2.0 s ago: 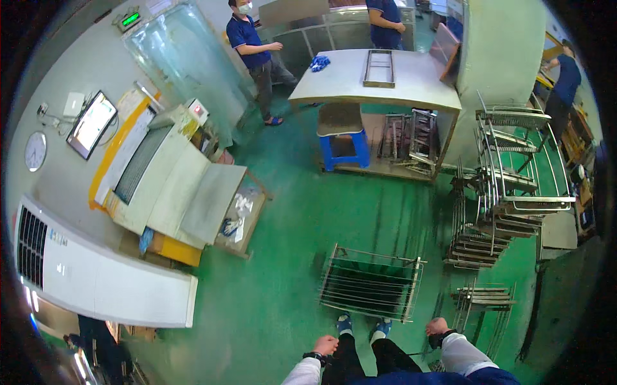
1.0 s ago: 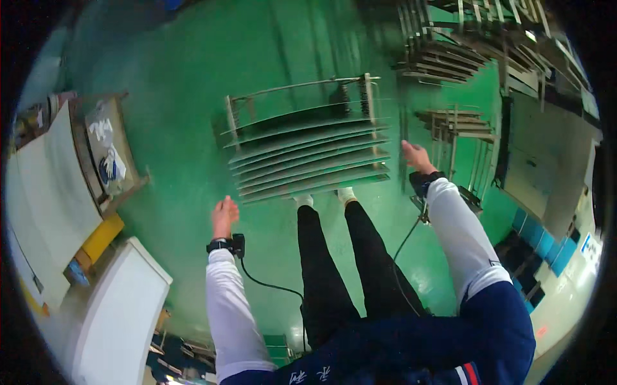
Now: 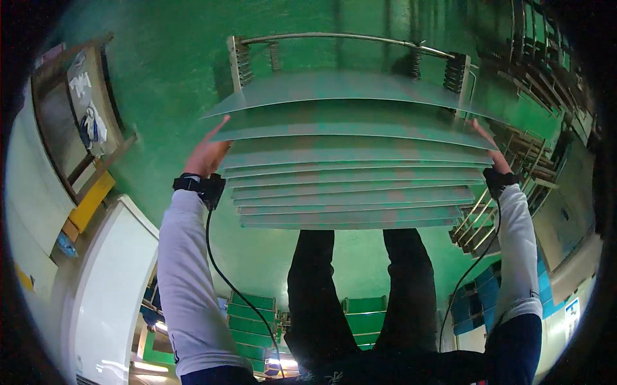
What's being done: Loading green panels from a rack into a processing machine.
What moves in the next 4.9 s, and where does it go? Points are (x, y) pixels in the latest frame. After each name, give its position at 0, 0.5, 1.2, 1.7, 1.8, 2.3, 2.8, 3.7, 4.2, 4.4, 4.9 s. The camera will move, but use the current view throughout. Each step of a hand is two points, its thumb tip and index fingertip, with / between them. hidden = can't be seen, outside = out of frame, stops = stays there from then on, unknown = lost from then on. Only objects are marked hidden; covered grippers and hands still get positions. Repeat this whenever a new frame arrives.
metal rack of green panels: (352, 144) (322, 180) (249, 377) (69, 317) (37, 280) hidden hidden (23, 185) (22, 186) stops
green panel: (349, 89) (322, 141) (186, 336) (33, 277) hidden hidden hidden hidden hidden hidden (19, 213)
green panel: (352, 123) (323, 179) (227, 358) (59, 313) hidden hidden hidden hidden hidden hidden hidden
green panel: (355, 151) (328, 220) (251, 382) (85, 344) (44, 304) hidden hidden hidden hidden hidden hidden
left hand: (231, 137)/(226, 116) (216, 179)/(226, 160) (161, 314)/(161, 288) (92, 296)/(94, 275) (84, 292)/(85, 270) (64, 272)/(67, 256) (53, 275)/(53, 257) (58, 248)/(62, 234) (62, 245)/(68, 235) (73, 243)/(80, 233) (69, 244)/(75, 228)
right hand: (479, 124)/(468, 122) (488, 177)/(483, 160) (552, 266)/(563, 198) unknown

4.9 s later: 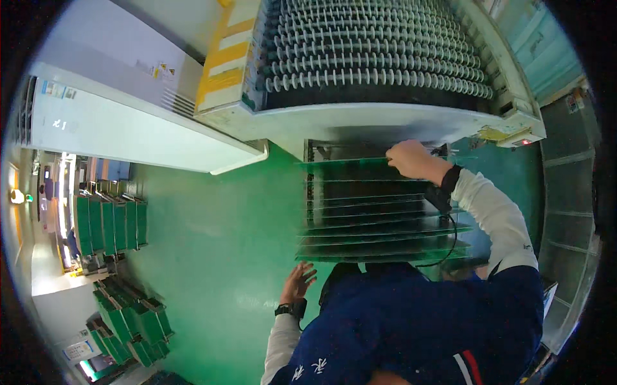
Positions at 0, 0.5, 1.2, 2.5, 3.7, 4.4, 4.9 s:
green panel: (371, 164) (385, 155) (375, 67) (375, 10) outside stops
green panel: (371, 183) (371, 183) (371, 183) (371, 183) (357, 166) (380, 140) (410, 50)
left hand: (298, 266)/(304, 261) (296, 262)/(302, 259) (293, 273)/(295, 269) (312, 295)/(315, 293) (312, 286)/(315, 283) (307, 288)/(310, 285) (312, 281)/(313, 278)
right hand: (392, 164)/(396, 161) (421, 139)/(430, 127) (451, 101)/(447, 90) (389, 34)/(378, 40) (388, 164)/(391, 157) (447, 131)/(453, 120) (481, 126)/(475, 112)

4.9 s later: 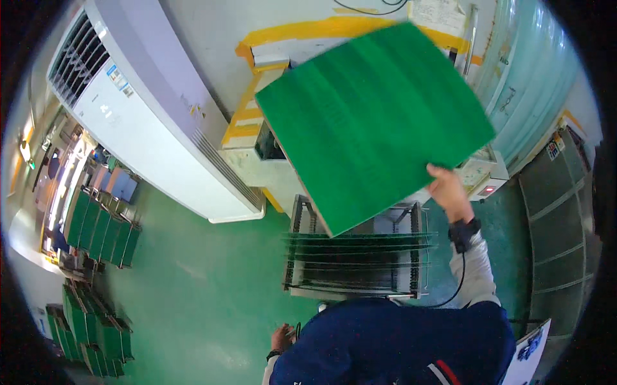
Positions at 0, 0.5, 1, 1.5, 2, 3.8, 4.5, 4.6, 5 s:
green panel: (371, 120) (376, 164) (377, 154) (378, 139) (370, 135) (353, 134) stops
green panel: (357, 239) (357, 239) (357, 239) (357, 239) (357, 239) (347, 242) (336, 231) (336, 230) (340, 212)
left hand: (285, 327)/(287, 325) (293, 329)/(286, 321) (288, 325)/(287, 321) (282, 322)/(285, 323) (288, 329)/(284, 325) (298, 343)/(299, 340) (299, 339)/(303, 338) (300, 342)/(304, 341) (307, 355)/(312, 354)
right hand: (428, 171)/(424, 161) (399, 207)/(395, 208) (388, 196)/(383, 196) (383, 177)/(379, 181) (371, 171)/(368, 173) (352, 237)/(353, 234) (354, 225)/(364, 223) (355, 225)/(366, 222) (357, 213)/(370, 210)

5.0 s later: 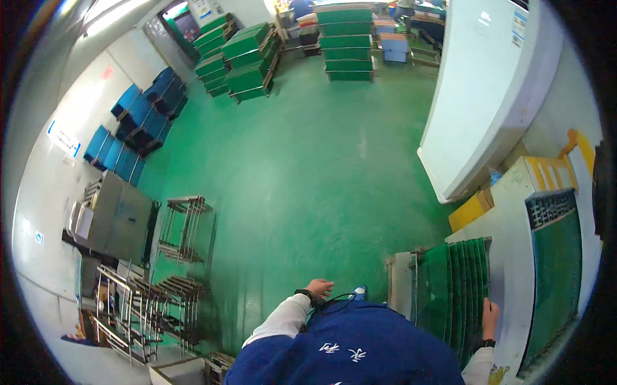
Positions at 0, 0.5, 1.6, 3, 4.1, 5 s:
green panel: (483, 284) (487, 277) (490, 275) (478, 289) (566, 309) (526, 326)
left hand: (333, 281)/(332, 285) (333, 287)/(331, 290) (334, 281)/(333, 284) (325, 289)/(325, 290) (364, 275)/(363, 273) (373, 274)/(373, 271)
right hand: (486, 299)/(487, 310) (493, 295)/(495, 307) (493, 296)/(496, 305) (476, 304)/(479, 307) (527, 363)/(533, 358) (482, 343)/(484, 337)

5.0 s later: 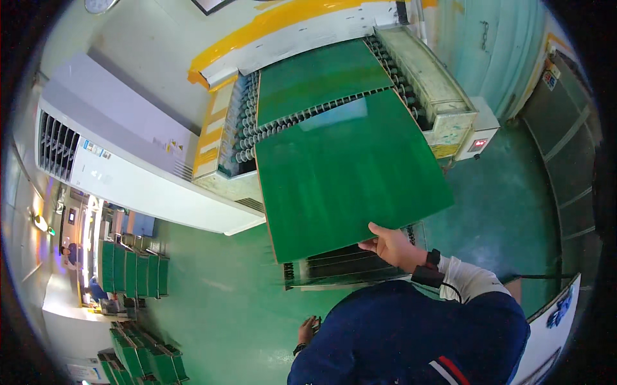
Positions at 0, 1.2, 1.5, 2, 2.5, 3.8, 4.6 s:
green panel: (347, 173) (338, 158) (338, 155) (339, 148) (335, 146) (334, 136) (328, 133)
right hand: (371, 225)/(366, 219) (358, 202)/(352, 206) (357, 198)/(351, 202) (355, 188)/(349, 192) (350, 187)/(345, 191) (345, 175)/(343, 178) (342, 167)/(338, 172)

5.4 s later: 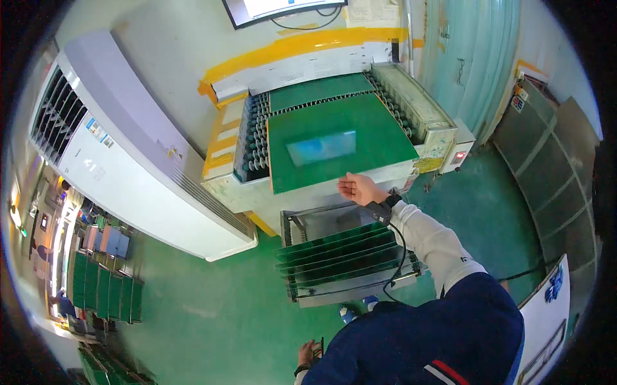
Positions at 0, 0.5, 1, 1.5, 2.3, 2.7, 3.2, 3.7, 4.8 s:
left hand: (313, 340)/(313, 342) (316, 346)/(315, 344) (327, 339)/(322, 335) (320, 326)/(322, 326) (287, 277)/(275, 272) (322, 254)/(309, 239) (323, 246)/(309, 233) (324, 252)/(310, 241) (316, 255)/(306, 244)
right hand: (347, 172)/(340, 180) (336, 167)/(329, 175) (334, 173)/(331, 183) (349, 232)/(355, 230) (345, 229)/(356, 230) (339, 235)/(348, 233) (339, 234)/(351, 229) (342, 242)/(349, 236) (449, 192)/(447, 197)

